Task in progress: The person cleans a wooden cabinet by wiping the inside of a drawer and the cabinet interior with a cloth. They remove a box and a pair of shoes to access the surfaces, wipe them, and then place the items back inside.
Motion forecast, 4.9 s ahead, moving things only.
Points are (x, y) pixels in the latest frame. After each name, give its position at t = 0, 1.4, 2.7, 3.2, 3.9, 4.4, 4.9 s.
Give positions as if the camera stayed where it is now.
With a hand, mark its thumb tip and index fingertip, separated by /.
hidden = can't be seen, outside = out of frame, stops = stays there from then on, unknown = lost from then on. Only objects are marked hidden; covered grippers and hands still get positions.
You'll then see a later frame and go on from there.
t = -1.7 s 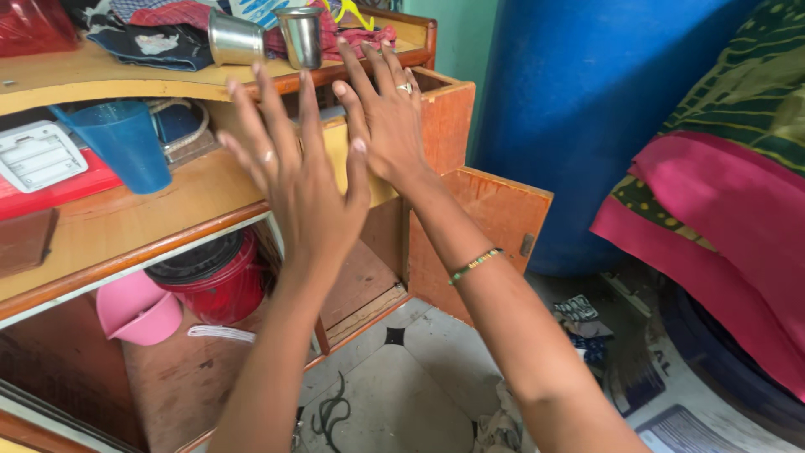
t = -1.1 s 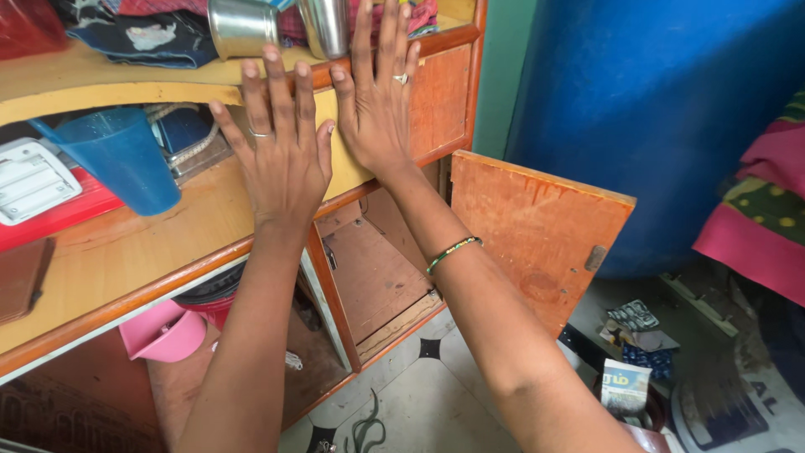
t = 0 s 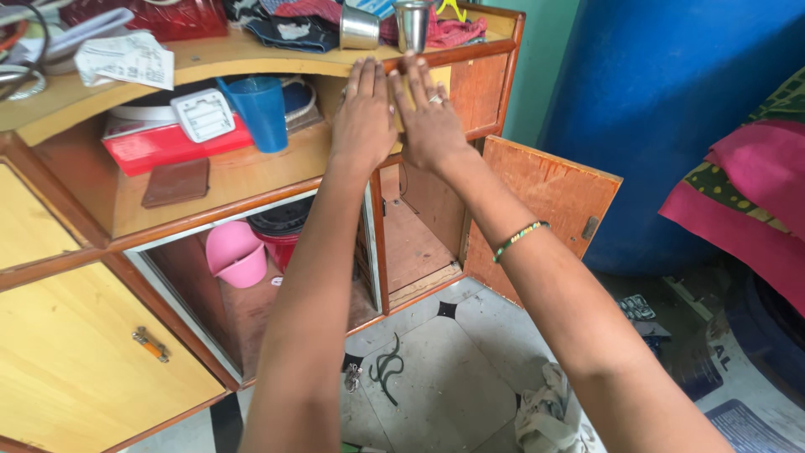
blue plastic cup: (260, 113) (260, 113) (260, 113) (260, 113) (255, 113) (233, 73) (229, 54)
left hand: (389, 111)/(378, 61) (252, 226)/(241, 189) (225, 201)/(216, 198) (206, 175)/(166, 154) (217, 172)/(155, 148) (221, 172)/(183, 153) (182, 150)/(166, 152)
right hand: (408, 135)/(397, 70) (314, 217)/(300, 182) (292, 201)/(293, 194) (200, 138)/(164, 89) (268, 112)/(260, 95) (260, 64)/(251, 55) unknown

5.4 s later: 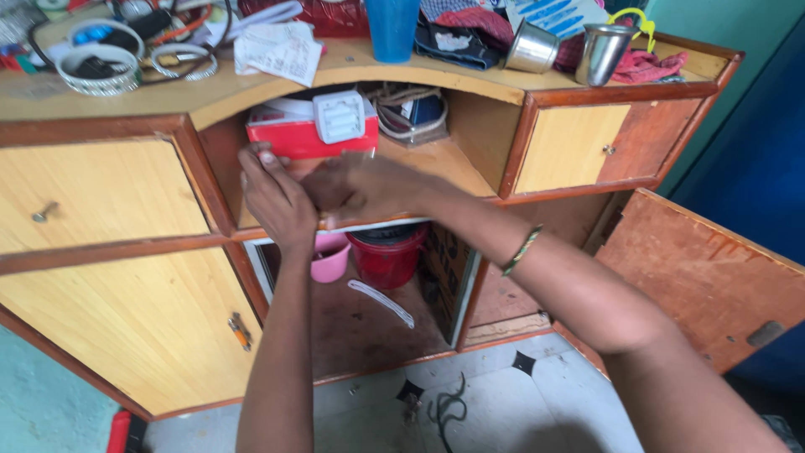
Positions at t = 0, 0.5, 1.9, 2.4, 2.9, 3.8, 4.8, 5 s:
brown leather wallet: (317, 186) (338, 167) (473, 55) stops
small steel cup: (532, 48) (532, 48) (532, 48) (527, 60) (521, 61) (526, 56) stops
red and white box with heart-shaped mirror: (311, 128) (311, 128) (311, 135) (320, 130) (319, 135) (316, 136) (506, 292) (569, 346)
left hand: (265, 152)/(269, 146) (272, 148)/(286, 159) (298, 152)/(239, 139) (320, 147)/(248, 121) (338, 157)/(274, 113) (315, 139)/(241, 144) (421, 351)/(427, 341) (500, 409)/(516, 383)
right hand: (332, 214)/(318, 181) (379, 170)/(367, 156) (375, 147)/(376, 102) (536, 63)/(532, 21) (514, 39)/(534, 15) (368, 187)/(365, 138) (644, 300)/(639, 322) (716, 359)/(705, 375)

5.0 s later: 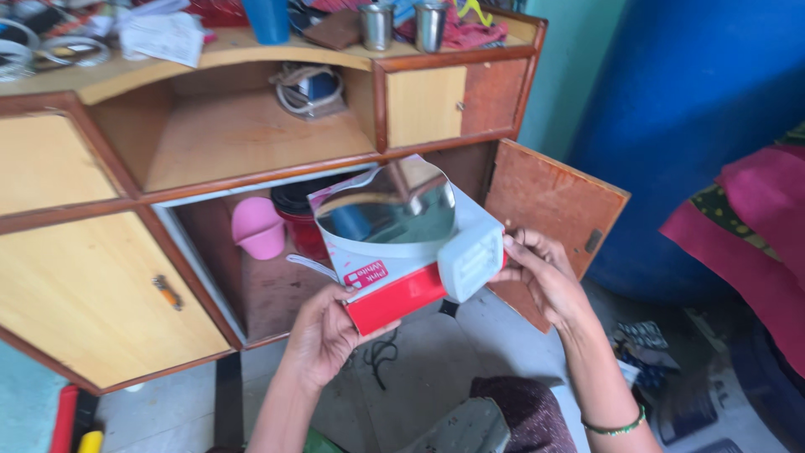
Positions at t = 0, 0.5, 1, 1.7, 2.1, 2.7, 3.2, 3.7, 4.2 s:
red and white box with heart-shaped mirror: (400, 242) (451, 264) (441, 272) (472, 287) (463, 294) (433, 300) (427, 313) (431, 307) (432, 305)
white cleaning cloth: hidden hidden hidden (565, 363) (572, 276) (486, 317) (497, 319) (496, 334) (492, 323)
left hand: (347, 292)/(369, 279) (432, 321)/(418, 295) (420, 319)/(409, 294) (436, 346)/(427, 316) (429, 348)/(420, 319) (408, 341)/(398, 331) (411, 329)/(395, 333) stops
right hand: (511, 240)/(506, 254) (531, 292)/(507, 293) (505, 327)/(497, 326) (566, 347)/(565, 346) (614, 216)/(610, 214) (420, 331)/(404, 312) (436, 294)/(441, 268) (433, 341)/(427, 314) (418, 331)/(410, 304)

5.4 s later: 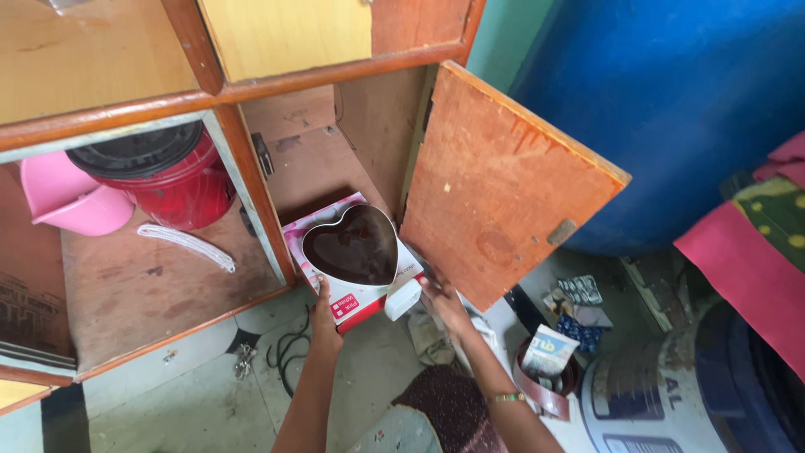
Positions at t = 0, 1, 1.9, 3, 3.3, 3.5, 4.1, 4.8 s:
red and white box with heart-shaped mirror: (352, 255) (315, 176) (269, 192) stops
white cleaning cloth: (440, 337) (440, 337) (440, 337) (440, 337) (440, 337) (440, 337) (440, 337) (425, 307)
blue clothes iron with wrapped cord: outside outside outside outside (13, 2) (11, 15) outside (9, 50)
left hand: (322, 279)/(331, 283) (327, 266)/(303, 243) outside outside outside outside outside unknown
right hand: (424, 280)/(431, 264) (298, 189)/(293, 193) (114, 137)/(94, 96) outside (33, 21)/outside (24, 35)/outside outside (417, 332)/(418, 291)

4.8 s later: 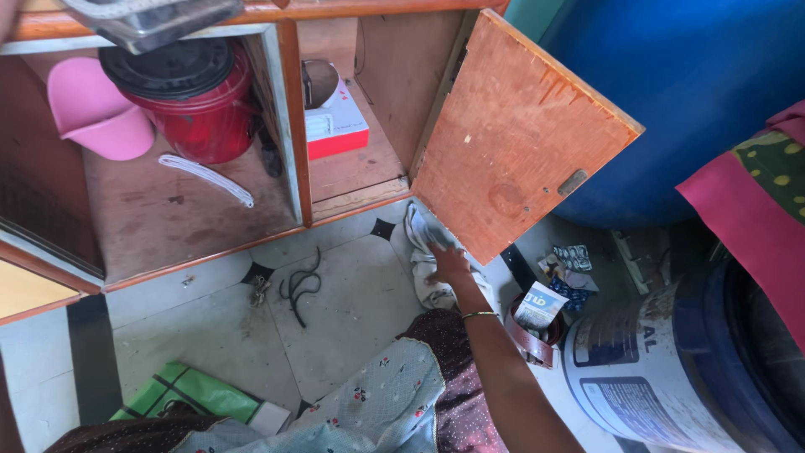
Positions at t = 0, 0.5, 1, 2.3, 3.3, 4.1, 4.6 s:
white cleaning cloth: (438, 258) (329, 251) (258, 50) (194, 122) (234, 83) (225, 120) (312, 273)
blue clothes iron with wrapped cord: (151, 18) (151, 18) (151, 18) (151, 18) (151, 18) outside (272, 173)
right hand: (429, 280)/(432, 243) (376, 165)/(355, 160) outside outside outside outside (308, 186)/(318, 129)

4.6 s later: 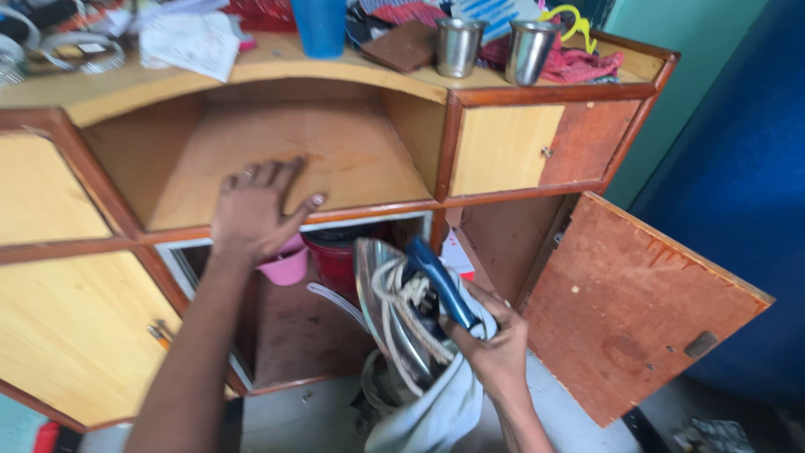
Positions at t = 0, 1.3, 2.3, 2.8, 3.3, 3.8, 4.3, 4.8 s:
white cleaning cloth: (440, 396) (462, 340) (504, 323) (369, 253) (347, 171) (369, 139) (315, 150) (320, 164)
blue clothes iron with wrapped cord: (415, 308) (454, 250) (462, 256) (462, 256) hidden hidden hidden hidden
left hand: (320, 198)/(296, 155) (435, 323)/(426, 310) (469, 314)/(461, 285) (347, 128)/(346, 98) (232, 171)/(216, 147) (231, 178)/(217, 157) (230, 184)/(229, 171) (245, 194)/(238, 190)
right hand: (445, 322)/(457, 280) (460, 248)/(467, 240) (551, 218)/(548, 219) (292, 126)/(277, 79) (341, 151)/(359, 127) (361, 112)/(369, 103) (283, 98)/(288, 86) (255, 118)/(242, 92)

